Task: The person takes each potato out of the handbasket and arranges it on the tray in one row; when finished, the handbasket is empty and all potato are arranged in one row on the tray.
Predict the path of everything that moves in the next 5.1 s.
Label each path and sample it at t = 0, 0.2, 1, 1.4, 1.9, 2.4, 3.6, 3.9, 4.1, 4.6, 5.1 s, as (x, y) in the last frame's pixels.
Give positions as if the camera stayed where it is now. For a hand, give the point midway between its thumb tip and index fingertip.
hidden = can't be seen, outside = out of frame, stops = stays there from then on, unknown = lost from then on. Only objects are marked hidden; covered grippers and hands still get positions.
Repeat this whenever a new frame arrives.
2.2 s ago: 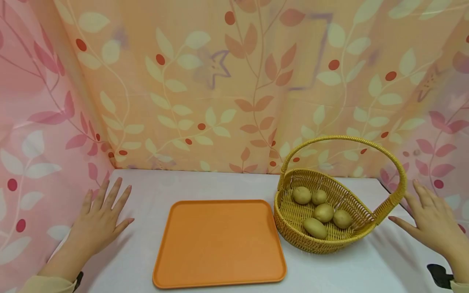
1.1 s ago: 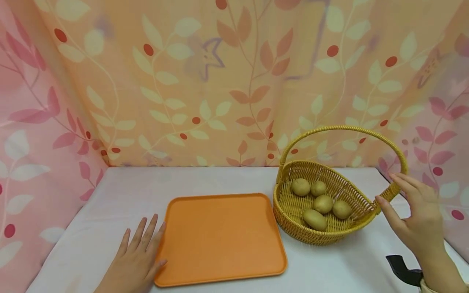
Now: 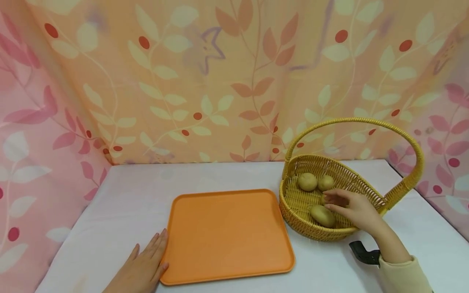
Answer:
yellow-brown potato: (322, 216) (321, 215) (320, 213) (321, 213) (320, 207) (321, 199) (311, 196) (302, 196) (291, 196) (260, 201) (232, 204)
left hand: (166, 252) (167, 249) (168, 243) stops
right hand: (324, 201) (321, 208) (317, 215) (318, 213) (316, 208) (320, 201) (312, 201) (302, 200) (290, 199) (258, 203) (230, 206)

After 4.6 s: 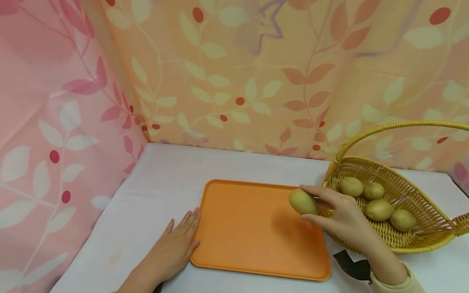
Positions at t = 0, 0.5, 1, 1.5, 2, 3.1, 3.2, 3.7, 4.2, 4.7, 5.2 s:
yellow-brown potato: (303, 203) (270, 201) (252, 202) (236, 199) (220, 196) (212, 202) stops
right hand: (301, 204) (268, 203) (247, 203) (231, 200) (215, 197) (216, 199) (216, 200) (216, 208) (215, 210) (217, 205) (227, 201)

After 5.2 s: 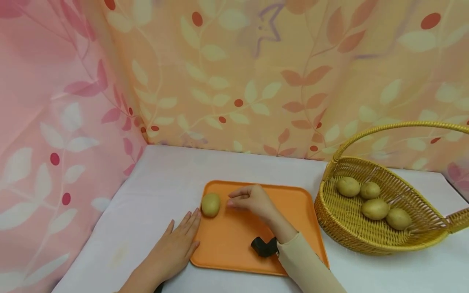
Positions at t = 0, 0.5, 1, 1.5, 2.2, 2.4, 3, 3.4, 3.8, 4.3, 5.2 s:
yellow-brown potato: (375, 209) (375, 209) (375, 209) (375, 209) (375, 209) (375, 209) (375, 209) (374, 208) (364, 216) (359, 223) (358, 227)
right hand: (227, 201) (265, 208) (312, 213) (347, 208) (394, 203) (395, 204) (389, 201) (381, 204) (370, 215) (366, 221) (366, 227)

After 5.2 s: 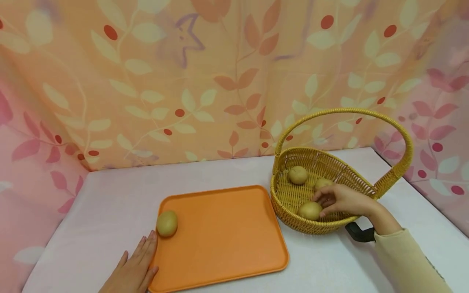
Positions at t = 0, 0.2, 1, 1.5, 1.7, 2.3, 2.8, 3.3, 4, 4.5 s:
yellow-brown potato: (310, 212) (308, 213) (311, 215) (311, 216) (311, 216) (313, 208) (313, 203) (314, 204) (322, 197) (312, 201)
right hand: (316, 210) (314, 209) (316, 216) (315, 216) (316, 218) (317, 208) (318, 203) (319, 205) (328, 197) (320, 202)

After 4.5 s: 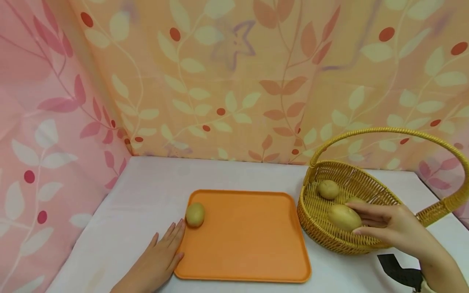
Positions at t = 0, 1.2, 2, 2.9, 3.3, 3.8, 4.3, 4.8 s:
yellow-brown potato: (344, 217) (278, 218) (236, 216) (224, 217) (223, 217) (214, 215) stops
right hand: (353, 220) (282, 219) (238, 218) (225, 219) (229, 219) (221, 221) (221, 215) (217, 216)

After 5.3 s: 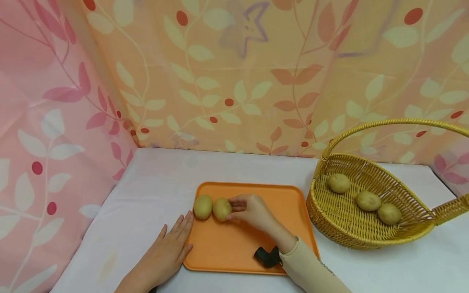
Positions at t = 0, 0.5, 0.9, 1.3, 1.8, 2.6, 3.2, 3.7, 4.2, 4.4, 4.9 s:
right hand: (225, 210) (224, 210) (226, 207) (230, 202) (237, 193) (300, 191) (344, 184) (358, 168) (359, 170) (355, 168) (346, 169)

